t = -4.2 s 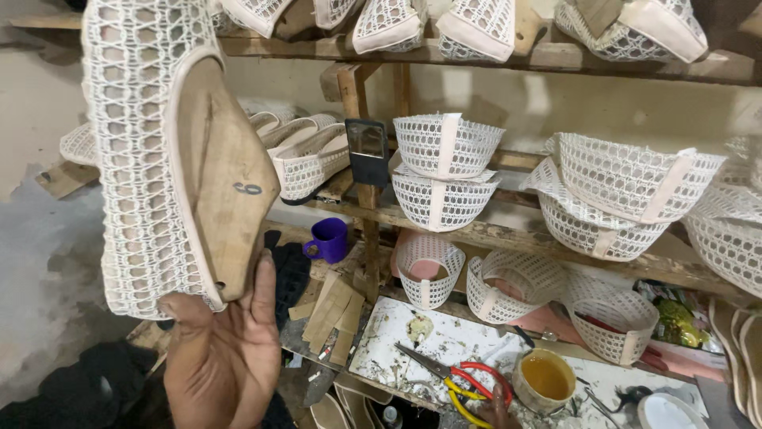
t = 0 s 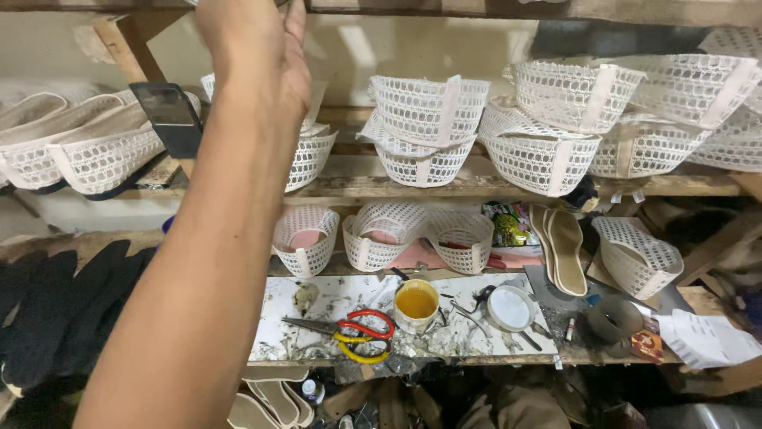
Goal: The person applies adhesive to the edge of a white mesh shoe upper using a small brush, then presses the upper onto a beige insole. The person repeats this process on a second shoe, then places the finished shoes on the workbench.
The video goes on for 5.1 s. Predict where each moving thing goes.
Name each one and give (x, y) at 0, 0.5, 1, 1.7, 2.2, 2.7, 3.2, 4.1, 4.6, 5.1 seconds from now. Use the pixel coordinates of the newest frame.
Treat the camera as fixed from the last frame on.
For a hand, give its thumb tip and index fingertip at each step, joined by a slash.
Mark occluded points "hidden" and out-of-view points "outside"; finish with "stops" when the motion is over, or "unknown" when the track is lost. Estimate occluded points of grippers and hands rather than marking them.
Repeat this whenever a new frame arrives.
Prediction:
round white plastic lid: (510, 307) (510, 307) (510, 307) (510, 307) (510, 307) (471, 291) (431, 273) (422, 292) stops
right hand: (644, 5)/outside (641, 38)/outside (594, 159)/(662, 74) (391, 357)/(396, 320) (439, 356)/(461, 324) (500, 304)/(540, 255) (421, 300)/(470, 249) (426, 317)/(444, 268) (424, 310)/(453, 248) (549, 266)/(599, 233)

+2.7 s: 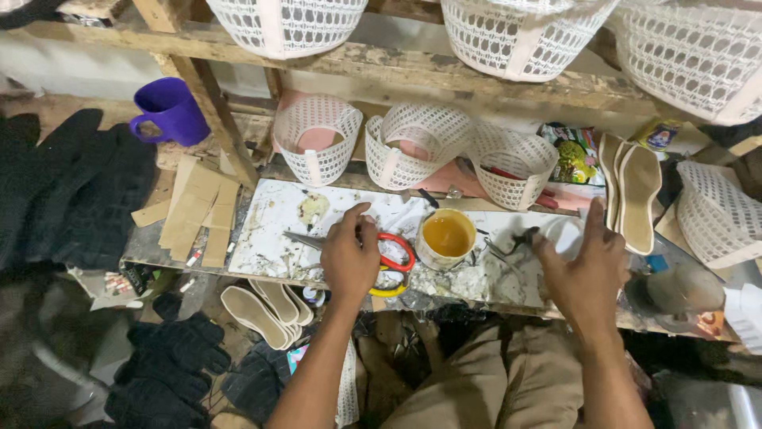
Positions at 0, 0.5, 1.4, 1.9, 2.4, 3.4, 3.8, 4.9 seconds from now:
round white plastic lid: (516, 233) (473, 207) (455, 226) stops
stack of beige insoles: (632, 194) (632, 194) (632, 194) (632, 194) (630, 179) (612, 174) (624, 186) (620, 189)
left hand: (369, 222)/(367, 206) (379, 234)/(378, 213) (382, 229)/(381, 215) (380, 228)/(380, 216) (374, 231)/(374, 220) (380, 228)/(380, 218) (385, 226)/(384, 215) (376, 230)/(376, 219)
right hand: (531, 246)/(594, 199) (448, 233)/(522, 181) (447, 249)/(480, 198) (447, 242)/(497, 177) (591, 209)/(666, 180) (593, 227)/(664, 192) (607, 219)/(677, 185) (579, 238)/(642, 205)

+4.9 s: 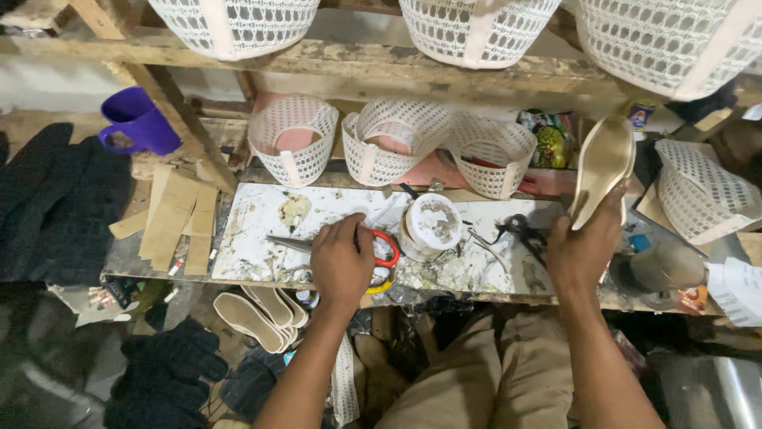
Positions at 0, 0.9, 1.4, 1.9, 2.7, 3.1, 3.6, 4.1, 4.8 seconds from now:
stack of beige insoles: (602, 170) (561, 175) stops
single beige insole: hidden hidden hidden hidden (556, 205) (567, 195) (590, 191) (596, 167) (596, 167)
left hand: (363, 227)/(362, 216) (321, 337)/(314, 328) (331, 306)/(324, 295) unknown
right hand: (566, 221)/(625, 184) (497, 242)/(540, 212) (506, 276)/(554, 252) (486, 280)/(522, 247) (442, 246)/(469, 214) (433, 237)/(458, 204) (434, 237)/(453, 203) (450, 236)/(474, 205) (515, 240)/(515, 199)

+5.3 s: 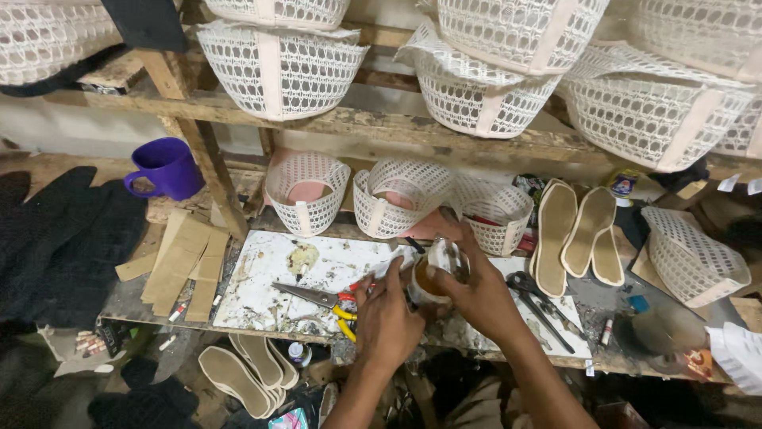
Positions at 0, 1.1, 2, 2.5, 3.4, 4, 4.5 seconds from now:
round white plastic lid: (448, 260) (431, 254) (444, 262) (456, 262) stops
small glue tub: (429, 284) (423, 279) (436, 278) (445, 281) stops
left hand: (432, 309)/(397, 256) (415, 303)/(394, 252) (433, 295)/(391, 249) (402, 290)/(374, 246) (334, 245)/(314, 186) (367, 296)/(366, 240) (360, 287)/(349, 237)
right hand: (427, 275)/(459, 218) (421, 274)/(441, 226) (458, 259)/(448, 244) (471, 298)/(456, 278) outside/(361, 325) (380, 289)/(371, 227) (403, 255)/(375, 215)

